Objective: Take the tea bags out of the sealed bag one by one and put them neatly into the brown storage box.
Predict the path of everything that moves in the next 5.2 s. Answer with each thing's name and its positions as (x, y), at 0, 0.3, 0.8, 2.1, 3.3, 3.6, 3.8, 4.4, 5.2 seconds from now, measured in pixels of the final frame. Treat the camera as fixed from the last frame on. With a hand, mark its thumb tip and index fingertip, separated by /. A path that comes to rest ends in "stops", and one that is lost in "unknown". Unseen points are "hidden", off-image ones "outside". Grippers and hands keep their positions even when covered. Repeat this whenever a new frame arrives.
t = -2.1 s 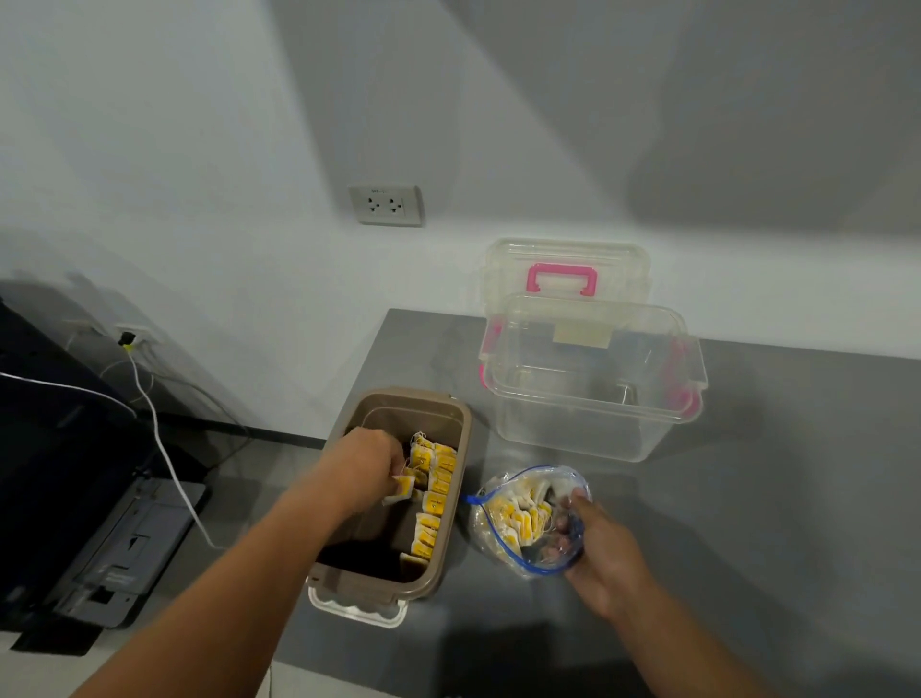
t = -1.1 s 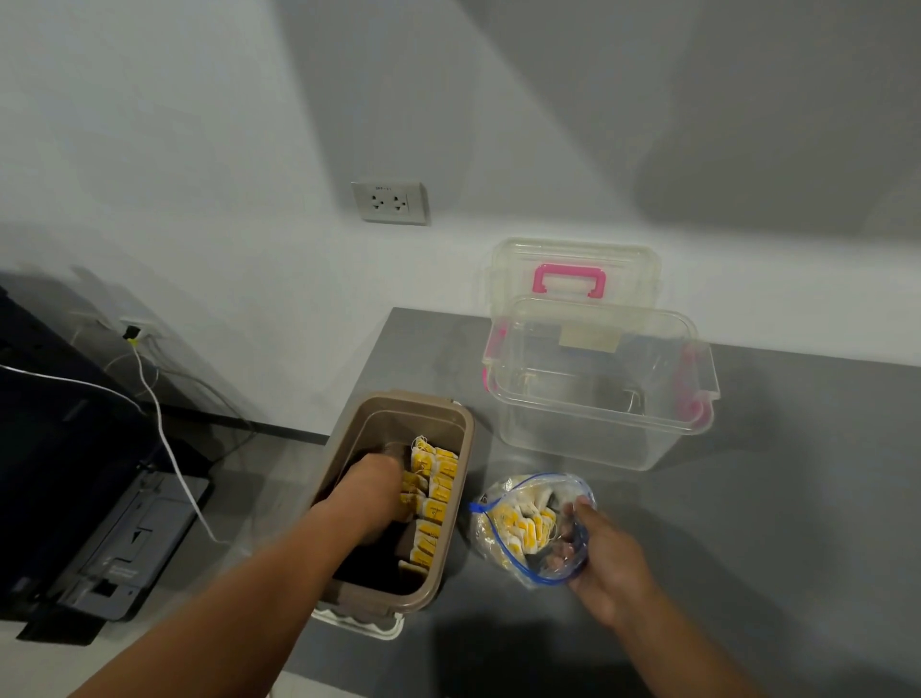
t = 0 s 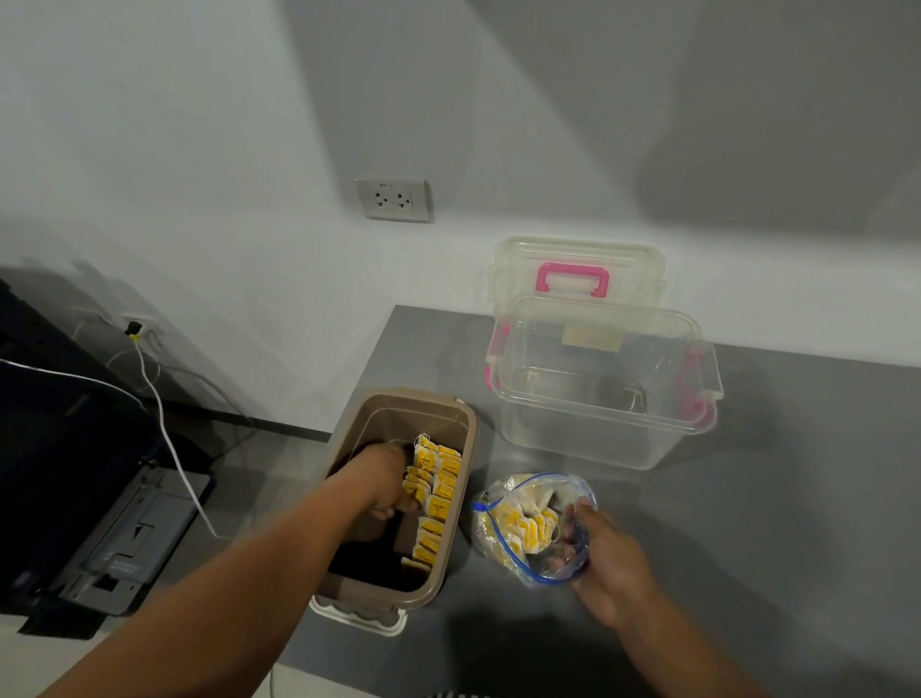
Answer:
clear zip bag with blue seal: (532, 528) (531, 528) (557, 540) (565, 565) (521, 543) (522, 549) (522, 552) (519, 544) (523, 541)
yellow and white tea bag: hidden hidden hidden (580, 548) (404, 489) (393, 512) (399, 501) (416, 492) (413, 501)
left hand: (406, 507)/(403, 495) (450, 449)/(441, 436) (561, 527)/(574, 514) (557, 526)/(567, 529) (399, 483)/(400, 479) (391, 494)/(398, 501) (403, 478)/(408, 489) (411, 480)/(410, 478) (529, 497)/(532, 493)
right hand: (576, 507)/(556, 509) (572, 508)/(559, 512) (578, 519)/(560, 515) (589, 518)/(569, 521) (564, 516)/(544, 513) (567, 526)/(550, 522) (566, 530)/(551, 524) (567, 523)/(549, 521) (552, 547)/(560, 538)

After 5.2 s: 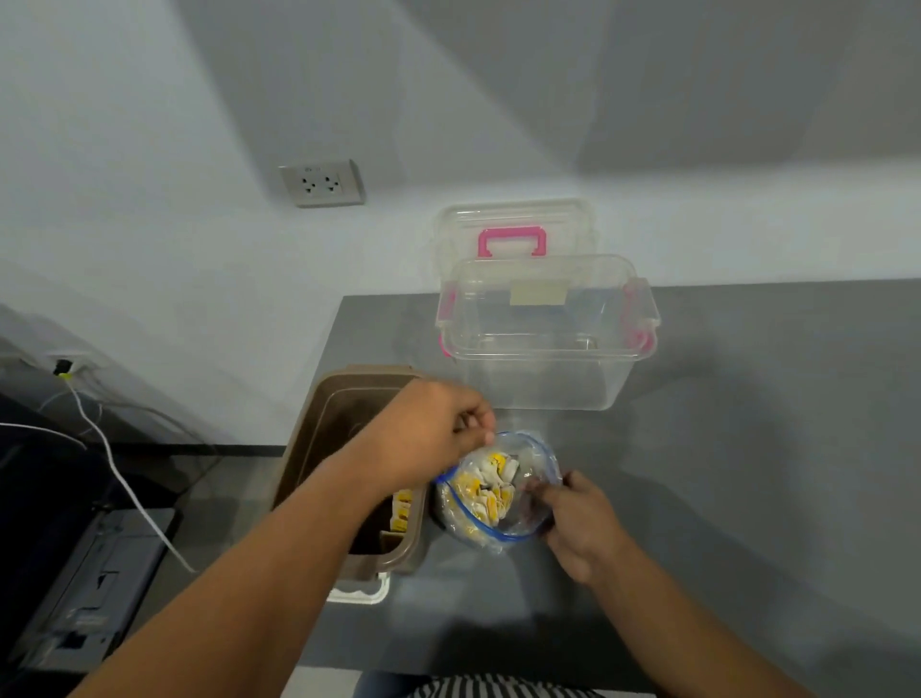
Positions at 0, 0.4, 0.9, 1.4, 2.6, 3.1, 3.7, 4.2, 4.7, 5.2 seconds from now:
clear zip bag with blue seal: (497, 491) (515, 505) (508, 500) (504, 498) (499, 490) (499, 491) (495, 485) stops
yellow and white tea bag: hidden hidden hidden (516, 475) (508, 461) (507, 463) (482, 409) (386, 430) (374, 495) (380, 487)
left hand: (491, 439)/(494, 435) (520, 487)/(531, 483) (492, 480)/(516, 486) (512, 468)/(513, 461) (505, 445)/(506, 445) (514, 439)/(509, 445) (476, 389)/(480, 391) (372, 419)/(377, 420) (367, 478)/(376, 486) (380, 480)/(385, 476)
right hand: (525, 491)/(531, 481) (544, 506)/(535, 474) (548, 488)/(536, 470) (543, 481)/(537, 469) (535, 448)/(508, 450) stops

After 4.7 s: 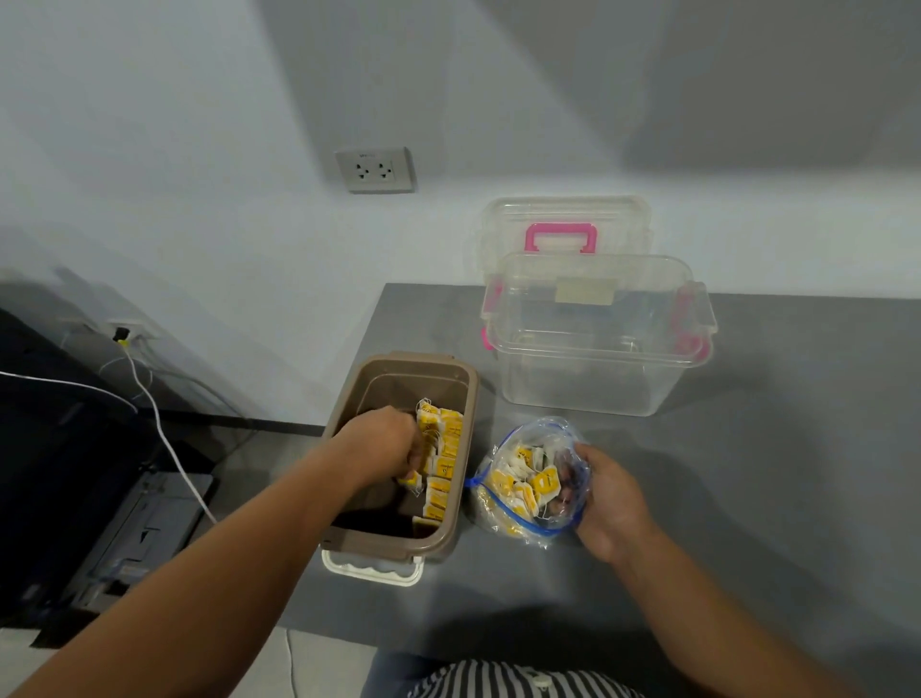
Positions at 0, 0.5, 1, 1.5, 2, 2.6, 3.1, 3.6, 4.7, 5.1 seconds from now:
yellow and white tea bag: hidden hidden (546, 487) (546, 487) (546, 487) (548, 493) (544, 453) (453, 403) (416, 476) (412, 482)
left hand: (404, 463)/(413, 471) (417, 465)/(421, 462) (437, 429)/(433, 426) (552, 462)/(564, 457) (545, 485)/(561, 470) (547, 493)/(553, 475) (552, 459)/(549, 449) (456, 411)/(442, 397) (415, 482)/(402, 458) (402, 513)/(410, 485)
right hand: (571, 448)/(547, 453) (570, 444)/(545, 451) (569, 450)/(544, 454) (573, 458)/(547, 455) (580, 460)/(551, 454) (578, 459)/(552, 454) (569, 454)/(556, 454) (566, 454)/(566, 462) (568, 455)/(551, 458) (567, 456)/(551, 458)

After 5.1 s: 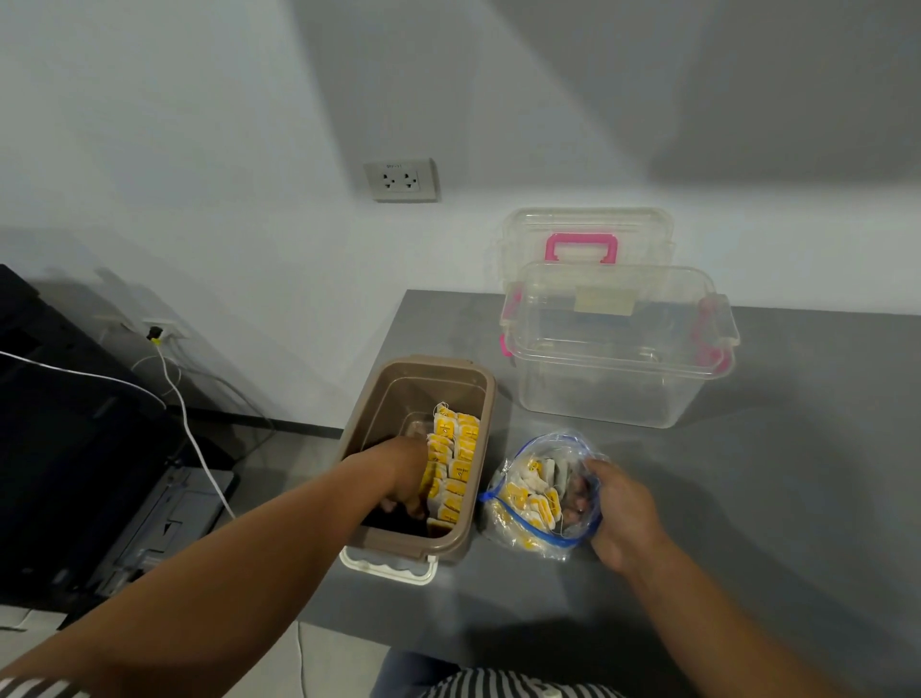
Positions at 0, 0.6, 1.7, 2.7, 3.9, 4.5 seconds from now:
clear zip bag with blue seal: (543, 495) (543, 494) (572, 506) (555, 510) (544, 494) (541, 493)
yellow and white tea bag: hidden hidden hidden (569, 455) (430, 487) (426, 487)
left hand: (416, 515)/(425, 488) (424, 506)/(430, 487) (572, 484)/(582, 475) (556, 449)/(558, 441) (422, 479)/(422, 472) (438, 453)/(434, 450)
right hand: (583, 466)/(566, 466) (582, 462)/(566, 465) (593, 522)/(578, 498) (607, 458)/(583, 466) (589, 475)/(579, 472) (572, 481)/(574, 474)

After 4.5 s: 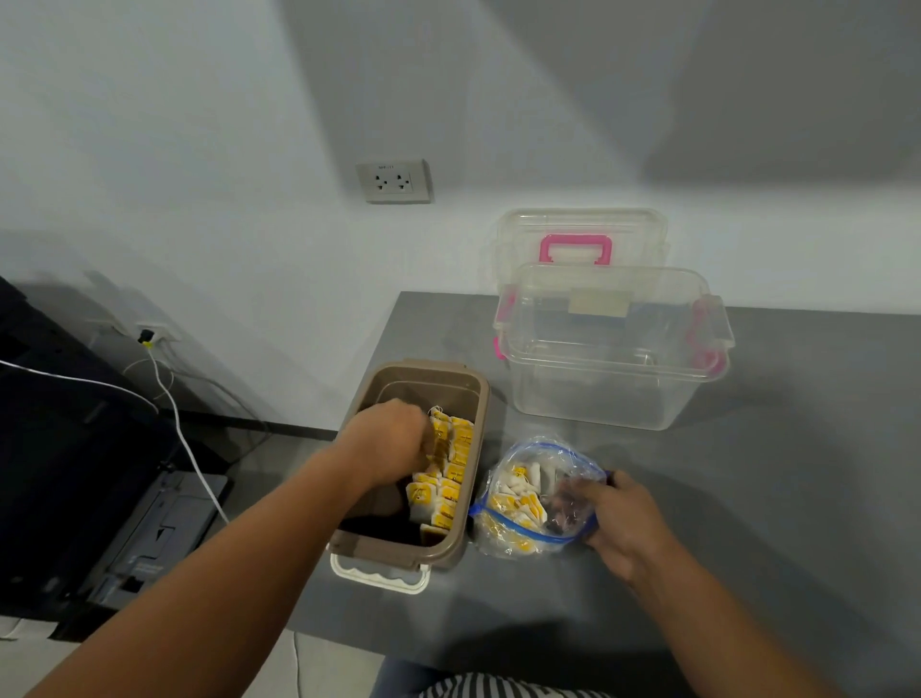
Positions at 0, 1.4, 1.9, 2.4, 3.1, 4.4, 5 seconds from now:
clear zip bag with blue seal: (535, 498) (541, 516) (532, 507) (536, 491) (535, 493) (537, 522) (540, 521)
yellow and white tea bag: hidden (548, 505) (541, 444) (415, 467) (419, 511) hidden (421, 484)
left hand: (431, 458)/(428, 455) (538, 485)/(547, 493) (533, 437)/(540, 429) (407, 453)/(414, 455) (411, 485)/(412, 496) (537, 506)/(552, 507) (537, 495)/(540, 508)
right hand: (567, 485)/(568, 478) (583, 486)/(570, 482) (576, 477)/(568, 476) (570, 465)/(570, 467) (567, 476)/(571, 478) (573, 486)/(565, 482) (579, 484)/(569, 479)

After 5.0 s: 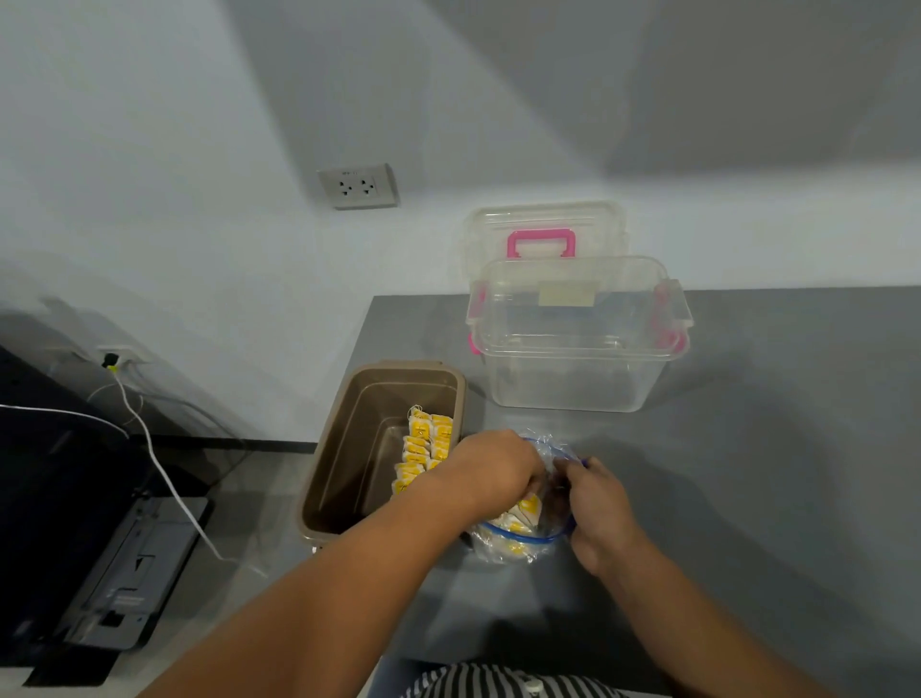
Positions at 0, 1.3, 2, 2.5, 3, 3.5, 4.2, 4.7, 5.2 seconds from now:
clear zip bag with blue seal: (524, 508) (515, 479) (512, 479) (512, 477) (512, 477) (512, 481) (514, 488) (546, 508) (537, 512)
yellow and white tea bag: (527, 508) (380, 507) (397, 515) (404, 518) (410, 504) (410, 501) (407, 488) (405, 477) (405, 477)
left hand: (519, 482)/(523, 494) (378, 488)/(382, 499) (399, 506)/(398, 485) (396, 517)/(402, 488) (413, 501)/(407, 453) (400, 512)/(404, 482) (510, 438)/(510, 432) (535, 496)/(535, 497) (547, 473)/(550, 472)
right hand: (559, 469)/(549, 465) (537, 440)/(536, 443) (538, 440)/(537, 446) (539, 442)/(536, 446) (538, 438)/(533, 445) (539, 445)/(536, 453) (533, 469)/(554, 455) (578, 494)/(581, 455) (566, 482)/(577, 475)

